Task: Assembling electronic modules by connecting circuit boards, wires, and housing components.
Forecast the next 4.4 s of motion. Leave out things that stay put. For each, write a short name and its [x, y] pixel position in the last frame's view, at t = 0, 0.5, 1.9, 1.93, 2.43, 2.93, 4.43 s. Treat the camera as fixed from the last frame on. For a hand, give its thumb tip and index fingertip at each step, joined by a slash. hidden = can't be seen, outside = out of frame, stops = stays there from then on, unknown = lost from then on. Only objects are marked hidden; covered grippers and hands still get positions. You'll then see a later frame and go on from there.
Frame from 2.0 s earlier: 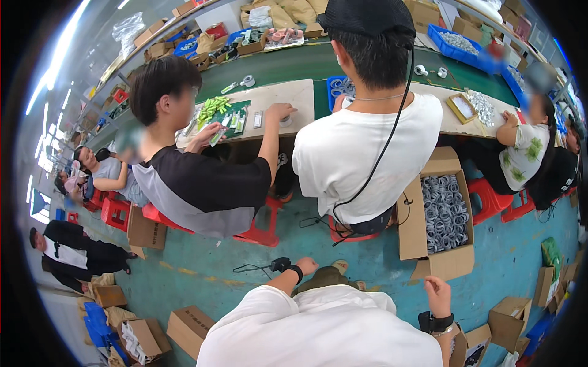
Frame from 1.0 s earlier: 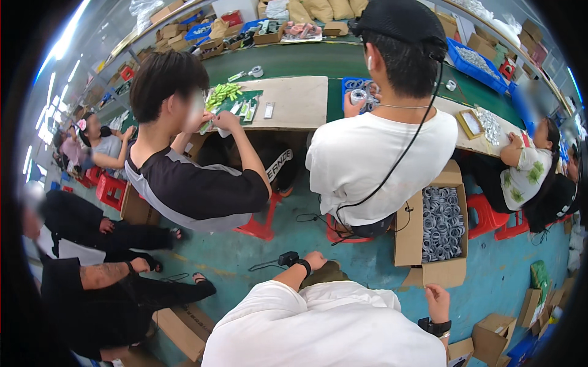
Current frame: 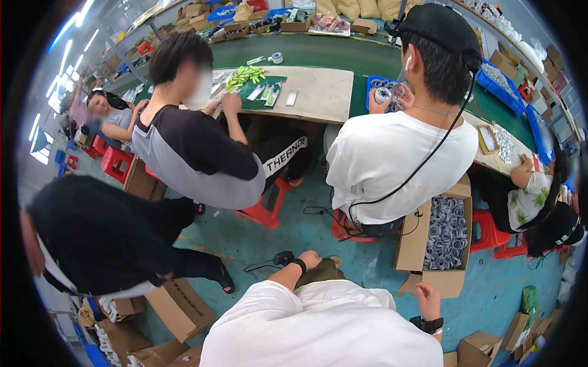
left hand: [321, 259]/[317, 260] [320, 259]/[315, 260] [284, 267]/[281, 268] [281, 265]/[278, 267] [265, 246]/[263, 249] stops
right hand: [417, 289]/[417, 287] [414, 289]/[413, 287] [380, 284]/[380, 283] [380, 285]/[380, 284] [370, 277]/[371, 279] [371, 277]/[371, 279] [368, 270]/[368, 271]

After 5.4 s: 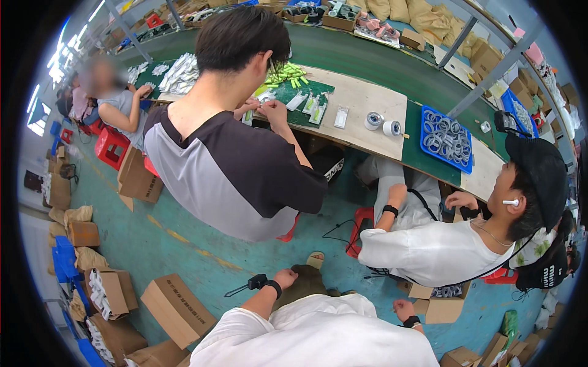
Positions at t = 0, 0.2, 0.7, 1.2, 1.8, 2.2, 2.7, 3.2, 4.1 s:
white and gray cylindrical housing: hidden hidden hidden hidden hidden hidden [268, 108] [285, 99] [301, 155]
white holder with green battery: [247, 117] [247, 117] [247, 117] [247, 117] [247, 117] [247, 117] [247, 117] [247, 117] [254, 135]
small green circuit board: hidden hidden hidden hidden hidden hidden hidden [282, 92] [293, 161]
left hand: [297, 275]/[294, 277] [297, 276]/[293, 278] [295, 276]/[291, 277] [295, 275]/[291, 277] [309, 266]/[307, 263] [321, 211]/[308, 191] [340, 171]/[336, 163] [284, 104]/[278, 105] [288, 158]/[294, 162]
right hand: [395, 305]/[394, 305] [394, 306]/[393, 306] [390, 303]/[391, 304] [391, 304]/[390, 304] [337, 229]/[335, 226] [294, 108]/[295, 108] [273, 109]/[265, 105] [288, 93]/[287, 93] [270, 128]/[267, 126]

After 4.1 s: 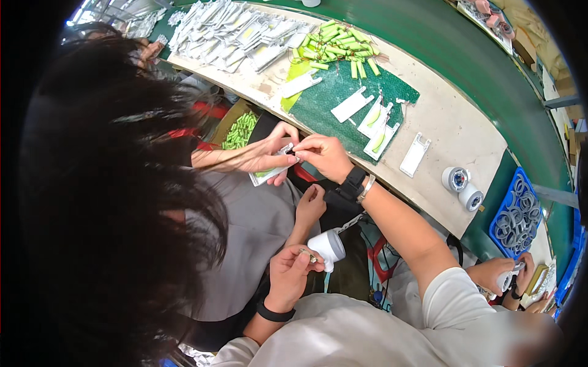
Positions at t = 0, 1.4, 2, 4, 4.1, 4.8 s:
white and gray cylindrical housing: [326, 248] [374, 213] [387, 189] [402, 203] [403, 203] [399, 199]
white holder with green battery: [270, 169] [433, 167] [430, 172] [425, 187] [428, 193] [410, 174]
small green circuit board: [311, 258] [358, 220] [380, 193] [402, 193] [403, 192] [392, 177]
left hand: [303, 253]/[313, 255] [351, 214]/[355, 216] [375, 185]/[377, 189] [398, 197]/[398, 191] [398, 196]/[398, 189] [387, 179]/[393, 162]
right hand: [300, 154]/[295, 147] [428, 166]/[430, 164] [424, 174]/[424, 165] [417, 199]/[416, 192] [422, 196]/[420, 189] [408, 196]/[395, 175]

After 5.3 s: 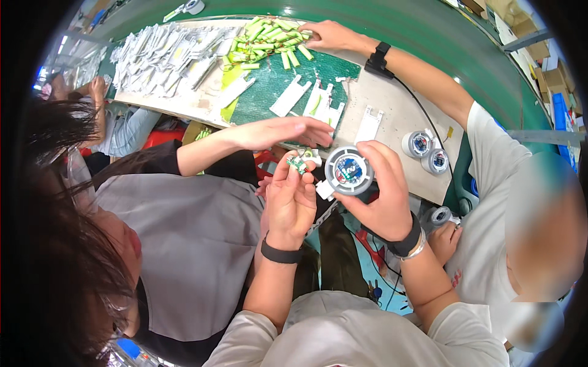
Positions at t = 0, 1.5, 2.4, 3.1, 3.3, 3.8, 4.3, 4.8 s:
white and gray cylindrical housing: [349, 171] [442, 342] [272, 196] [339, 176] [363, 165] [390, 130] [413, 113] [431, 92]
white holder with green battery: [310, 157] [349, 225] hidden [299, 155] [305, 135] [323, 100] [340, 86] [356, 57]
small green circuit board: [298, 165] [358, 282] hidden [290, 163] [302, 151] [321, 116] [338, 93] [353, 61]
left hand: [289, 170]/[292, 152] [338, 295]/[355, 249] [251, 182]/[258, 165] [283, 167]/[287, 150] [294, 155]/[297, 136] [313, 119]/[314, 101] [333, 96]/[326, 80] [354, 60]/[344, 51]
right hand: [344, 190]/[362, 147] [416, 330]/[440, 316] [282, 219]/[272, 186] [326, 205]/[356, 148] [345, 196]/[377, 137] [371, 162]/[407, 104] [395, 145]/[432, 91] [416, 118]/[448, 62]

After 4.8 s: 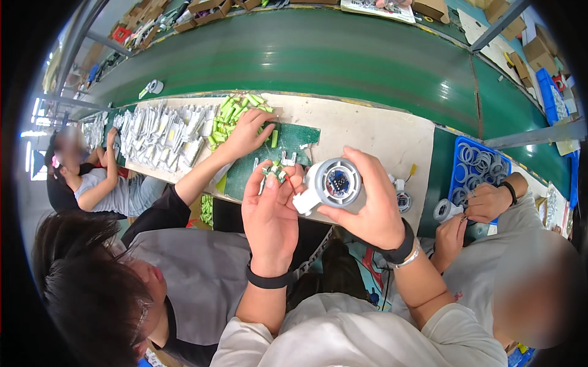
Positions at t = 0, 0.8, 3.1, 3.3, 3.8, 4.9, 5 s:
white and gray cylindrical housing: [336, 183] [373, 73] hidden hidden hidden hidden hidden
white holder with green battery: [277, 168] [325, 60] hidden hidden hidden hidden hidden
small green circuit board: [275, 172] [344, 73] hidden hidden hidden hidden hidden
left hand: [271, 177]/[270, 161] [337, 73]/[338, 72] [424, 358]/[429, 349] [428, 336]/[426, 324] outside [543, 313]/[542, 313] [547, 305]/[546, 305]
right hand: [328, 204]/[350, 150] [366, 81]/[377, 66] outside outside outside unknown

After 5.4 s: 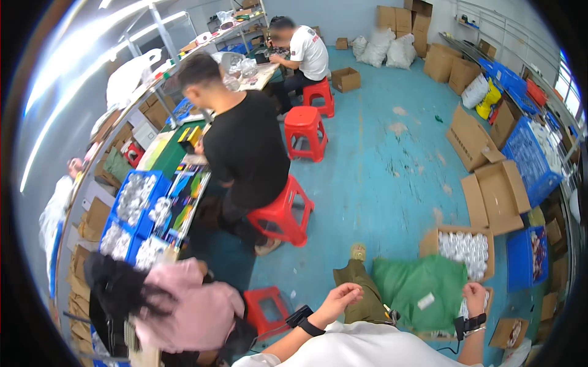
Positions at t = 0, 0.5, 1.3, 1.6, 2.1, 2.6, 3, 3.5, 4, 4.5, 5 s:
blue circuit board with red wire: hidden hidden hidden hidden hidden hidden hidden hidden [240, 92] [256, 83] [258, 82]
left hand: [353, 292]/[357, 288] [338, 179]/[332, 185] [309, 112]/[311, 116] [302, 110]/[303, 115] [284, 107]/[284, 111] [278, 108]/[276, 112] [249, 90]/[246, 89] [246, 93]/[245, 92] [239, 93]/[239, 93] [253, 82]/[253, 83] [258, 82]/[257, 83]
right hand: [463, 286]/[462, 286] [351, 125]/[348, 126] [331, 88]/[333, 93] [313, 80]/[316, 84] [268, 71]/[267, 70] [258, 72]/[253, 69] [265, 79]/[259, 82] [260, 80]/[258, 80] stops

